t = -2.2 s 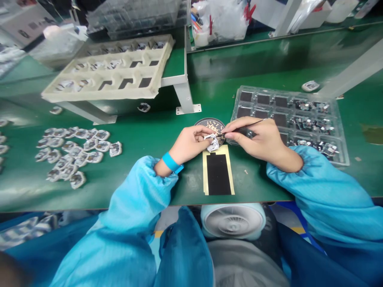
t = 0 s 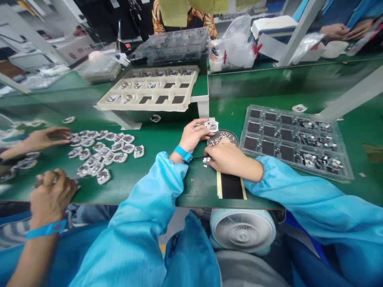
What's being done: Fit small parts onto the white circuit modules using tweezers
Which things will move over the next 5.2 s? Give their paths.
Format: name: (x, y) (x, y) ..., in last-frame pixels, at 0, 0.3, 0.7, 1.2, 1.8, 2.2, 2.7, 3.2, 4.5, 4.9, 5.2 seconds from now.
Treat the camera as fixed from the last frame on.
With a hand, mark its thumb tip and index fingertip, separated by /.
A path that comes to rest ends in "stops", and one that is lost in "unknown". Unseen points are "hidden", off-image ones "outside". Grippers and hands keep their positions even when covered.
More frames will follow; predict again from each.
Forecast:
black tweezers: (200, 158) (227, 154) (247, 132) (240, 133) (241, 131) (241, 131) (240, 132) (240, 132) (243, 132) (239, 144) (239, 145)
white circuit module: (211, 126) (211, 129) (229, 137) (233, 137) (233, 137) (232, 137) (232, 138) (233, 138) (234, 143) (230, 143) (229, 143)
small metallic component: (206, 162) (216, 154) (231, 140) (230, 140) hidden hidden hidden hidden hidden hidden hidden
left hand: (210, 131)/(207, 122) (216, 132)/(213, 126) (224, 131)/(225, 132) (227, 137)/(230, 130) (234, 146)/(230, 129) (234, 146)/(229, 129) (233, 145)/(230, 129) (233, 145)/(232, 131) (230, 145)/(231, 140) (229, 147)/(230, 144) (228, 147)/(232, 141)
right hand: (210, 159)/(210, 158) (221, 156)/(218, 152) (238, 140)/(238, 138) (235, 140)/(234, 146) (237, 139)/(238, 145) (236, 139)/(238, 145) (236, 139)/(237, 146) (235, 139)/(236, 144) (239, 137)/(238, 135) (237, 145)/(233, 141) (238, 146)/(232, 143)

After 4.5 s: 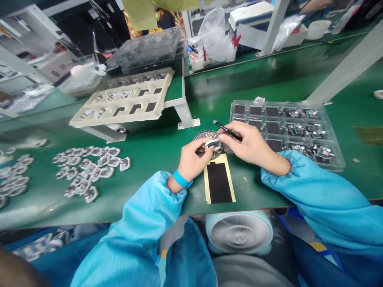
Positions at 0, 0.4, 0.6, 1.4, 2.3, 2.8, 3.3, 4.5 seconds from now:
black tweezers: (227, 131) (226, 144) (226, 145) (224, 140) (243, 162) (249, 156) stops
white circuit module: (214, 146) (211, 146) (210, 146) hidden (163, 131) stops
left hand: (214, 147)/(215, 141) (214, 149)/(215, 146) (212, 149)/(215, 142) (163, 122)/(160, 121) (184, 154)/(177, 142) (203, 240)/(200, 226) (204, 213)/(207, 207) (303, 274)/(300, 239)
right hand: (219, 139)/(219, 136) (219, 147)/(215, 143) (220, 148)/(215, 145) (218, 143)/(218, 142) (248, 168)/(242, 162) (298, 220)/(294, 212) (285, 203)/(290, 195) (301, 242)/(292, 237)

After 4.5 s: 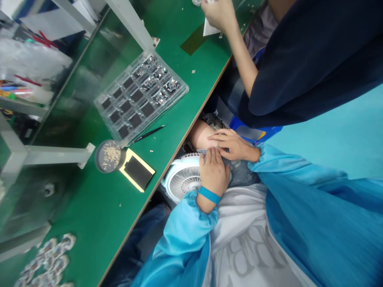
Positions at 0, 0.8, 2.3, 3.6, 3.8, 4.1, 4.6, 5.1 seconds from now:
left hand: (228, 165)/(218, 149) (230, 166)/(220, 149) (227, 160)/(219, 151) (227, 158)/(220, 147) (228, 156)/(221, 146) (228, 159)/(220, 148) (228, 160)/(221, 151) (231, 166)/(220, 150)
right hand: (219, 150)/(215, 151) (222, 151)/(218, 150) (215, 136)/(213, 127) (221, 133)/(214, 128) stops

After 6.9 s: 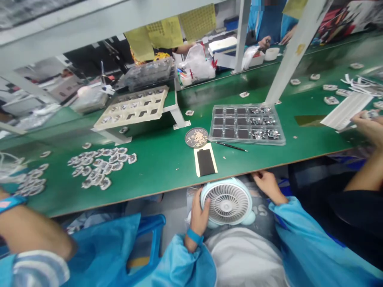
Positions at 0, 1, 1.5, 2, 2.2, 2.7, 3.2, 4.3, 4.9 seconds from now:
black tweezers: (232, 147) (230, 149) (248, 143) (251, 144) (235, 138) (205, 135) (205, 135) (208, 139) (209, 135)
white circuit module: (190, 112) (190, 112) (190, 112) (155, 132) (163, 142) (196, 153) (201, 160) (203, 156) (204, 155)
left hand: (207, 200)/(202, 189) (172, 182)/(177, 180) unknown
right hand: (250, 170)/(250, 172) (235, 151)/(237, 151) (249, 151)/(248, 144) (243, 150)/(244, 150) (228, 144)/(228, 144) (201, 141)/(202, 140) (201, 142)/(201, 140) (200, 146)/(198, 145) (202, 145)/(201, 141)

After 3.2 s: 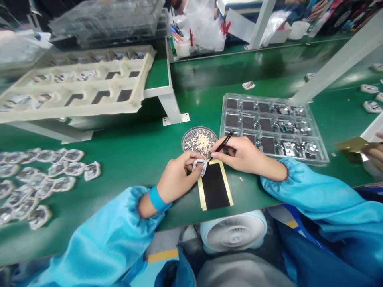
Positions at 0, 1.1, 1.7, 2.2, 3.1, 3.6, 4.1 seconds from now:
black tweezers: (221, 146) (241, 156) (241, 147) (258, 139) (303, 200) (295, 191) (292, 189)
white circuit module: (200, 167) (201, 165) (202, 164) (201, 164) (198, 159) (195, 159) (195, 156)
left hand: (202, 166)/(202, 162) (206, 162)/(202, 156) (203, 158)/(203, 154) (203, 157)/(202, 150) (200, 152)/(197, 145) (198, 152)/(194, 143) (197, 149)/(193, 140)
right hand: (213, 156)/(212, 152) (214, 168)/(212, 166) (218, 165)/(217, 159) (270, 148)/(258, 153) (309, 200)/(300, 197) (304, 193)/(300, 199) (304, 191)/(301, 203)

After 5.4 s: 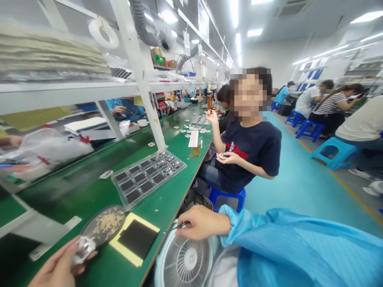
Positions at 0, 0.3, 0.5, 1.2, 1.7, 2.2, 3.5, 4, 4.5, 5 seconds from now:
black tweezers: (181, 226) (184, 201) (204, 176) (192, 215) (164, 194) (162, 200) (170, 167) (168, 169) (152, 171) (111, 197)
white circuit module: hidden hidden (87, 250) (85, 251) (114, 237) (117, 241) (112, 241) (100, 242) (113, 225) (112, 230)
small metallic component: hidden hidden hidden hidden hidden hidden (167, 173) (165, 173) (146, 184) (102, 217)
right hand: (177, 237)/(177, 232) (183, 205)/(184, 213) (199, 171)/(197, 183) (187, 220)/(188, 230) (160, 196)/(164, 213) (154, 206)/(156, 211) (168, 172)/(170, 171) (168, 173)/(170, 170) (146, 178)/(146, 177) (99, 207)/(95, 215)

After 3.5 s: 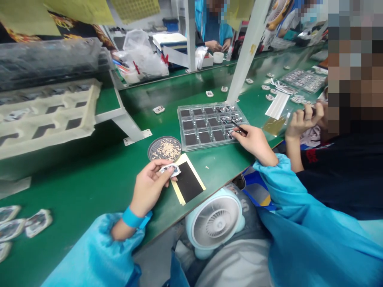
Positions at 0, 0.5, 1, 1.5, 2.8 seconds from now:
black tweezers: (239, 128) (236, 129) (224, 122) (177, 130) (182, 143)
white circuit module: (169, 170) (161, 164) (173, 157) (172, 162) (165, 152)
small metallic component: (230, 132) (230, 131) (212, 134) (167, 145) (166, 150)
left hand: (176, 167)/(170, 163) (169, 162)/(164, 156) (181, 150)/(177, 151) (171, 146)/(175, 157) (156, 143)/(165, 144)
right hand: (234, 132)/(234, 132) (234, 133)/(236, 130) (215, 128)/(213, 126) (166, 134)/(161, 138) (172, 153)/(173, 144)

